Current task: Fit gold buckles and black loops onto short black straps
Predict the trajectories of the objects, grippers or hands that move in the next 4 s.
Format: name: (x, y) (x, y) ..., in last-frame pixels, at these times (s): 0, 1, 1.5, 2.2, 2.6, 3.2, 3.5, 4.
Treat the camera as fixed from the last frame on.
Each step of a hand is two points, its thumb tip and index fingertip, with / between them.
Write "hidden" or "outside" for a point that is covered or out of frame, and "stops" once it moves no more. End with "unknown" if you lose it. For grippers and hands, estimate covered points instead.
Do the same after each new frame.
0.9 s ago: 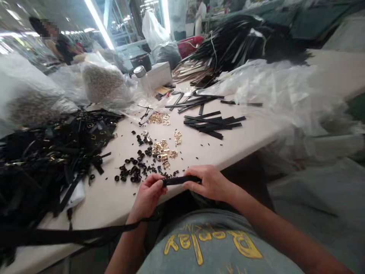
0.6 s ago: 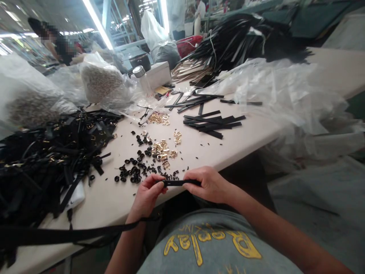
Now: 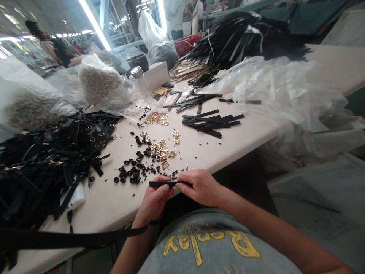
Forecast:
short black strap: (171, 184) (169, 178) (170, 178) (170, 171) (172, 174) (180, 162) (192, 149) (187, 156)
left hand: (168, 186)/(167, 181) (159, 178)/(158, 174) (156, 176)/(156, 172) (160, 176)/(158, 172) (170, 180)/(169, 172) (160, 182)/(160, 175) (148, 178)/(148, 173) (122, 179)/(117, 174)
right hand: (179, 185)/(181, 190) (183, 183)/(179, 181) (184, 182)/(178, 171) (180, 168)/(175, 164) (173, 171)/(172, 177) (184, 154)/(178, 158) (196, 142)/(193, 146) (191, 149)/(186, 150)

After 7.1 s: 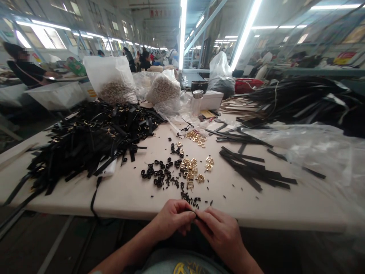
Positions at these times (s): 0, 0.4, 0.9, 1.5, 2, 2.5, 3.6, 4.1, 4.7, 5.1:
short black strap: (197, 216) (202, 211) (206, 212) (215, 207) (217, 207) (210, 204) (219, 211) (214, 211) (208, 210) (203, 205)
gold buckle: hidden (191, 185) (191, 181) (194, 178) (201, 186) (208, 194) (214, 208) (214, 209) (208, 208) (209, 215)
small black loop: (194, 214) (201, 210) (211, 212) (221, 209) (224, 208) hidden hidden hidden hidden hidden
left hand: (197, 214)/(194, 218) (181, 190)/(181, 192) (190, 186)/(190, 185) (190, 174)/(188, 174) (201, 191)/(193, 184) (204, 193)/(199, 185) (203, 199)/(200, 191) (209, 206)/(203, 196) (204, 204)/(201, 196) (204, 209)/(202, 197)
right hand: (198, 220)/(193, 213) (206, 213)/(203, 216) (210, 214)/(208, 217) (215, 209)/(213, 211) (216, 208)/(214, 209) (214, 207)/(213, 212) (212, 208)/(209, 206) (214, 211)/(210, 209) (213, 217)/(206, 218) (209, 216)/(209, 227)

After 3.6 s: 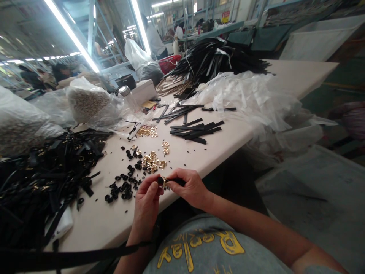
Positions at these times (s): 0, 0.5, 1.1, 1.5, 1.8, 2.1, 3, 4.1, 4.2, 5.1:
short black strap: (173, 181) (170, 184) (166, 186) (160, 186) (162, 186) (165, 187) stops
gold buckle: (165, 183) (164, 184) (162, 186) (164, 191) (166, 190) (168, 189) (167, 188) (169, 184) stops
left hand: (156, 182)/(155, 177) (162, 184)/(160, 179) (160, 185)/(159, 180) (162, 188)/(161, 179) (165, 188)/(160, 184) (167, 189)/(161, 184) (165, 192)/(164, 187) (167, 188)/(166, 189) unknown
right hand: (166, 183)/(165, 183) (168, 185)/(165, 185) (170, 189)/(167, 194) (165, 191)/(171, 198) (165, 191)/(173, 196) (169, 190)/(179, 195) (167, 191)/(178, 196) (171, 193)/(172, 193) (169, 194)/(171, 193) (169, 189)/(170, 190)

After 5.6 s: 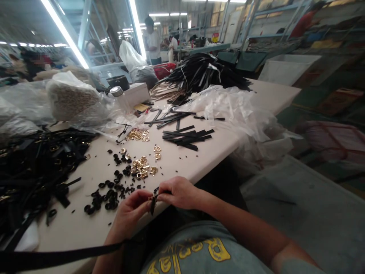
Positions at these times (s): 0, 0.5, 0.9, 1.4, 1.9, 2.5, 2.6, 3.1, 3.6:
short black strap: (155, 199) (147, 181) (152, 169) (147, 162) (148, 169) (147, 173) (146, 175) stops
gold buckle: (156, 195) (146, 186) (152, 184) (152, 186) (154, 191) hidden hidden hidden hidden
small black loop: hidden (150, 170) (152, 167) (149, 168) (149, 170) (147, 174) (146, 175) (147, 178) (146, 179)
left hand: (154, 202)/(152, 198) (146, 188)/(145, 188) (152, 187)/(152, 186) (132, 179)/(132, 180) (132, 175)/(130, 177) (145, 186)/(143, 182) (147, 188)/(145, 182) (153, 192)/(150, 187) (156, 195)/(155, 191)
right hand: (158, 199)/(160, 199) (150, 189)/(153, 186) (149, 185)/(146, 185) (151, 183)/(150, 186) (151, 185)/(154, 187) (152, 187)/(155, 192) (153, 189)/(156, 193) (154, 191)/(156, 195) (160, 195)/(154, 198)

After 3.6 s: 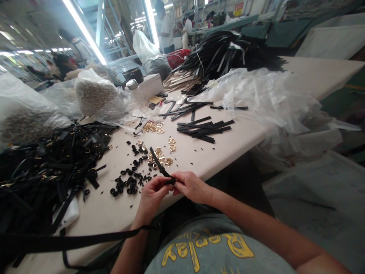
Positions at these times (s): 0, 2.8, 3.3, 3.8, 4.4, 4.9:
short black strap: (161, 168) (148, 187) hidden hidden hidden hidden
short black strap: (199, 135) (199, 135) (199, 135) (195, 135) (170, 161) (165, 182)
left hand: (172, 185)/(170, 181) (153, 189)/(161, 186) unknown

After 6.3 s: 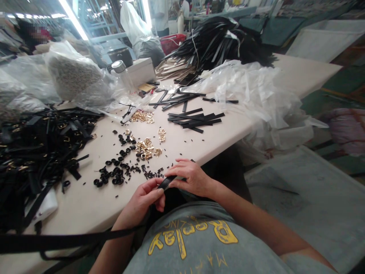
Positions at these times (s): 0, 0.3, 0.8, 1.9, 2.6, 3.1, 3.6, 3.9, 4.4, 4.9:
short black strap: (167, 182) (168, 182) (165, 182) (165, 176) (154, 181) (156, 181) (160, 176) (160, 169) (153, 169) (154, 172)
gold buckle: hidden hidden hidden hidden (136, 155) (136, 155) (137, 152) (138, 157) (145, 169) (151, 174)
left hand: (164, 189)/(167, 184) (161, 188)/(164, 186) (159, 185)/(159, 186) (152, 181)/(155, 184) (158, 183)/(160, 187) (136, 161)/(139, 159) (136, 156)/(138, 155) (139, 159)/(137, 161) (146, 169)/(146, 170) (150, 173)/(149, 171)
right hand: (170, 184)/(166, 177) (169, 185)/(166, 180) (164, 187)/(164, 184) (171, 177)/(172, 178) (163, 182)/(162, 183) (165, 180)/(165, 184) (166, 177)/(168, 180) (164, 171)/(166, 174) (159, 171)/(162, 173) (162, 174)/(165, 177)

